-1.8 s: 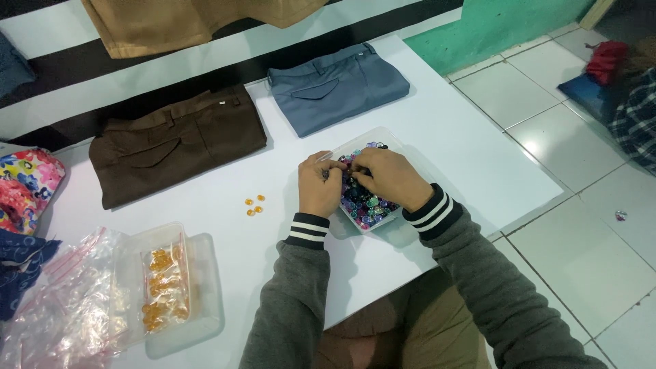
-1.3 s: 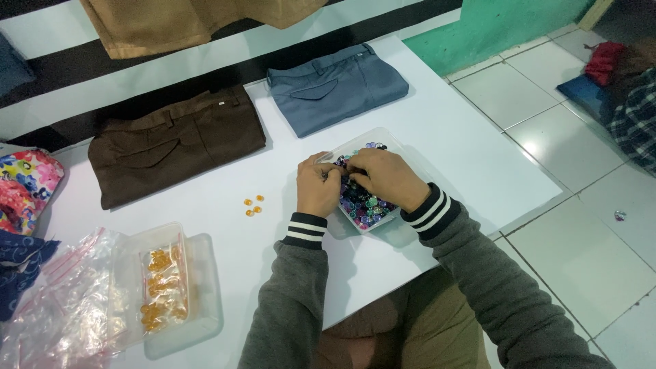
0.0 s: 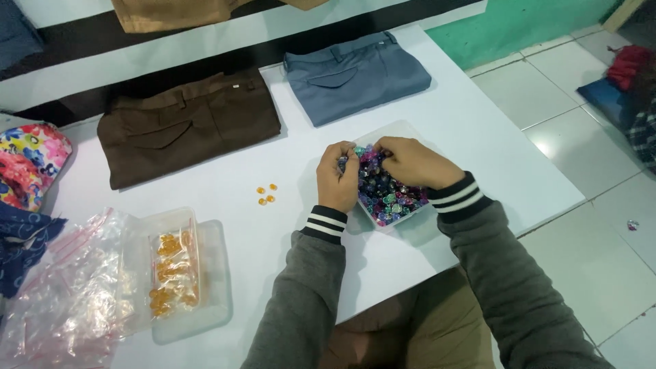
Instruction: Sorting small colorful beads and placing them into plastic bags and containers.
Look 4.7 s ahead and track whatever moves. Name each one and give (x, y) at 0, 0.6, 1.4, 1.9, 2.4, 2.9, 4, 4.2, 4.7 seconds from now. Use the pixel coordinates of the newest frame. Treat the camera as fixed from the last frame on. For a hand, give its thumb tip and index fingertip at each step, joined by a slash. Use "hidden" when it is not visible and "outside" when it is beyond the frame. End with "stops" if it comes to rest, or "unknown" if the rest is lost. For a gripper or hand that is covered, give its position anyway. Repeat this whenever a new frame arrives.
orange bead: hidden hidden hidden (378, 148) (377, 150) (382, 148) (262, 206) (269, 195) (269, 202)
left hand: (352, 155)/(354, 160) (357, 157)/(359, 161) (359, 158)/(361, 160) (364, 155)/(366, 155) (353, 149)/(355, 147) (303, 195)/(303, 190) (258, 219)/(251, 206) (252, 218)/(248, 207) (255, 213)/(254, 207)
right hand: (388, 160)/(378, 154) (413, 156)/(407, 153) (391, 157)/(388, 152) (383, 153)/(379, 145) (382, 156)/(377, 149) (382, 154)/(380, 146) (271, 213)/(266, 202) (281, 200)/(276, 192) (280, 204)/(275, 198)

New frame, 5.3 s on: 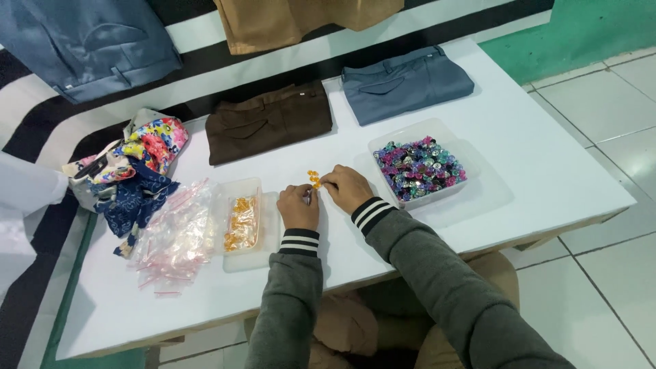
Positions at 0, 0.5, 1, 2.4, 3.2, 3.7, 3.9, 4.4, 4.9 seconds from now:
orange bead: hidden hidden hidden (403, 108) (403, 108) (390, 128) (390, 132) (390, 142) (382, 145)
left hand: (312, 192)/(310, 190) (311, 205)/(305, 198) (368, 204)/(373, 194) (403, 167)/(412, 169) (401, 166)/(410, 159) (406, 161)/(408, 149) (406, 158)/(408, 151) (404, 161)/(407, 158) (402, 157)/(402, 153)
right hand: (328, 182)/(325, 182) (332, 193)/(329, 185) (392, 235)/(383, 227) (442, 125)/(448, 139) (447, 146)/(444, 138) (409, 153)/(403, 135) (409, 151)/(403, 138) (439, 164)/(438, 152) (436, 160)/(439, 158)

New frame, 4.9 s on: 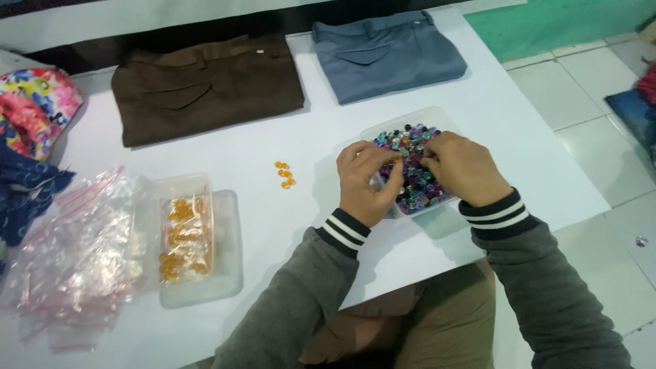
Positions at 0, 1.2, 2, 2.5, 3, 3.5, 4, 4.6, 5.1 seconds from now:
small clear zip bag: hidden hidden hidden hidden hidden (4, 173) (262, 134) (270, 117) (245, 131)
orange bead: (397, 161) (298, 199) (288, 188) (288, 188) (288, 188) (288, 188) (288, 188) (288, 188) hidden
left hand: (400, 162)/(401, 157) (292, 199)/(276, 192) (92, 353)/(85, 352) (94, 209)/(67, 204) (86, 208)/(49, 216) outside (249, 149)/(245, 141) (257, 142)/(261, 139) (262, 146)/(262, 153)
right hand: (428, 160)/(430, 156) (301, 202)/(299, 182) (294, 285)/(299, 265) (300, 283)/(302, 267) (301, 284)/(300, 266) (306, 289)/(306, 272) (276, 147)/(269, 156) (286, 121)/(305, 112) (272, 155)/(259, 144)

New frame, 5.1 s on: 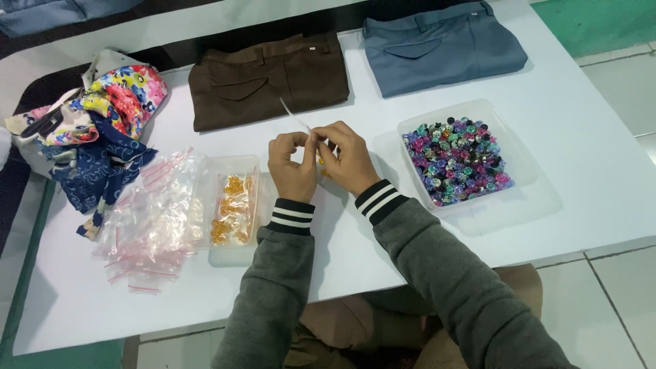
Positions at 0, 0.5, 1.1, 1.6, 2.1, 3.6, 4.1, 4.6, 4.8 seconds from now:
small clear zip bag: (298, 120) (306, 126) (317, 124) (322, 148) (320, 154) (304, 149) (304, 150) (307, 147) (309, 145)
left hand: (313, 133)/(312, 140) (313, 148)/(311, 148) (319, 159)/(317, 132) (329, 160)/(319, 128) (333, 167)/(315, 128) (319, 148)/(298, 134) (321, 150)/(299, 133) (325, 150)/(303, 131) (325, 151)/(300, 127)
right hand: (321, 143)/(310, 132) (327, 137)/(318, 131) (325, 139)/(317, 133) (329, 144)/(322, 144) (321, 149)/(320, 142) (342, 169)/(338, 168) (329, 146)/(327, 140) (315, 127)/(316, 118) (321, 135)/(320, 133)

